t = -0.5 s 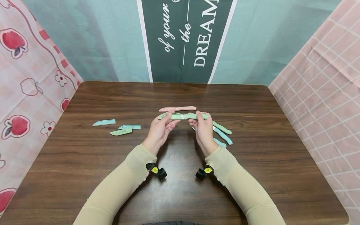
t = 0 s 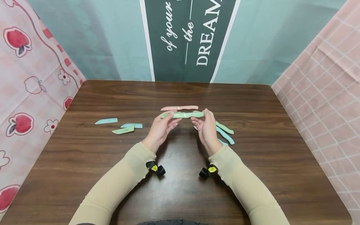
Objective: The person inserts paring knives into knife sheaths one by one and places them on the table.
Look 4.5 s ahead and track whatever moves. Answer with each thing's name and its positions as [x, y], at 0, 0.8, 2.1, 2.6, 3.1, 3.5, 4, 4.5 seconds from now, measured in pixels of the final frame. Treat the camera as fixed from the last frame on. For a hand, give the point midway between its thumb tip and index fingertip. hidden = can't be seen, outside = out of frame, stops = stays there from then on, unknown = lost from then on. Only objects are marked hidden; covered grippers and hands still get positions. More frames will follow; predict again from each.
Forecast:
green paring knife in green sheath: [183, 115] [183, 117] [181, 123] stops
green-handled paring knife: [220, 126] [220, 126] [220, 126] [220, 126] [210, 124] [213, 125] [217, 119] [217, 120]
left hand: [177, 112] [169, 119] [157, 116] [129, 125] [127, 132] [127, 132] [128, 130] [127, 128]
right hand: [207, 110] [208, 116] [228, 127] [228, 128] [229, 129] [233, 127] [238, 122] [238, 119]

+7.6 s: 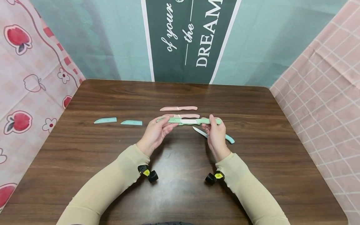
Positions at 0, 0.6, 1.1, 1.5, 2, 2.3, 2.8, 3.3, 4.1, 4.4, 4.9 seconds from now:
green-handled paring knife: [199, 121] [197, 121] [195, 120] [192, 120] [192, 122] [190, 123] [189, 123] [189, 127] [184, 132] stops
green knife sheath: [170, 120] [170, 120] [172, 120] [172, 120] [173, 122] [174, 123] [174, 124] [179, 128] [178, 133] [177, 132] [173, 132]
blue-handled paring knife: [205, 135] [205, 135] [205, 135] [205, 135] [205, 135] [205, 135] [205, 135] [205, 135] [215, 141] [223, 138] [223, 132]
left hand: [173, 116] [174, 116] [176, 115] [176, 116] [176, 117] [178, 118] [180, 119] [183, 131] [178, 136] [177, 136] [171, 128]
right hand: [215, 117] [214, 118] [211, 118] [209, 118] [208, 119] [207, 121] [206, 121] [209, 120] [222, 144] [235, 142] [228, 135]

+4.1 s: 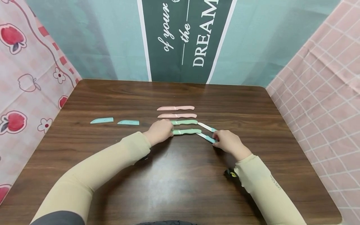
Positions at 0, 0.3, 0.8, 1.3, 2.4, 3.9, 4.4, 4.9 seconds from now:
blue-handled paring knife: [210, 139] [219, 137] [216, 130] [205, 121] [201, 119] [197, 119] [193, 119] [189, 119]
blue knife sheath: [129, 122] [129, 122] [129, 122] [130, 123] [148, 115] [168, 117] stops
left hand: [175, 136] [174, 136] [168, 128] [130, 124] [151, 116] [172, 113] stops
right hand: [219, 143] [232, 141] [224, 135] [215, 124] [213, 120] [213, 116] [209, 118] [206, 118]

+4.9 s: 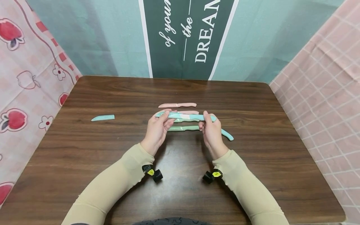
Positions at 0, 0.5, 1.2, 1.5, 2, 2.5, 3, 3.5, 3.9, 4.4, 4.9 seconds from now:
blue-handled paring knife: [192, 117] [190, 117] [188, 118] [187, 118] [186, 118] [190, 118] [184, 133] [182, 138] stops
blue knife sheath: [169, 115] [169, 116] [169, 116] [169, 117] [169, 118] [175, 117] [173, 133] [172, 138] stops
blue-handled paring knife: [225, 133] [225, 133] [225, 133] [225, 133] [225, 133] [225, 133] [225, 133] [225, 133] [225, 133] [214, 127] [215, 125]
left hand: [172, 110] [172, 110] [172, 111] [172, 112] [173, 113] [181, 117] [172, 133] [170, 141] [151, 117] [105, 117] [108, 118]
right hand: [209, 116] [207, 117] [206, 118] [205, 118] [203, 119] [208, 117] [198, 134] [196, 138] [211, 128] [224, 128] [225, 131]

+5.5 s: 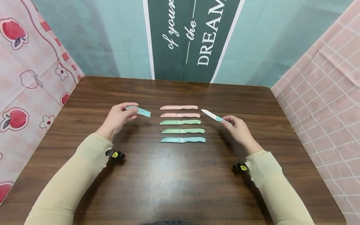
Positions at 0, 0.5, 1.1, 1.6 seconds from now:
blue-handled paring knife: [219, 119] [211, 119] stops
blue knife sheath: [139, 111] [161, 113] [171, 117] [172, 117]
left hand: [140, 107] [161, 111] [174, 114] [175, 112]
right hand: [226, 121] [223, 118] [222, 116] [222, 115]

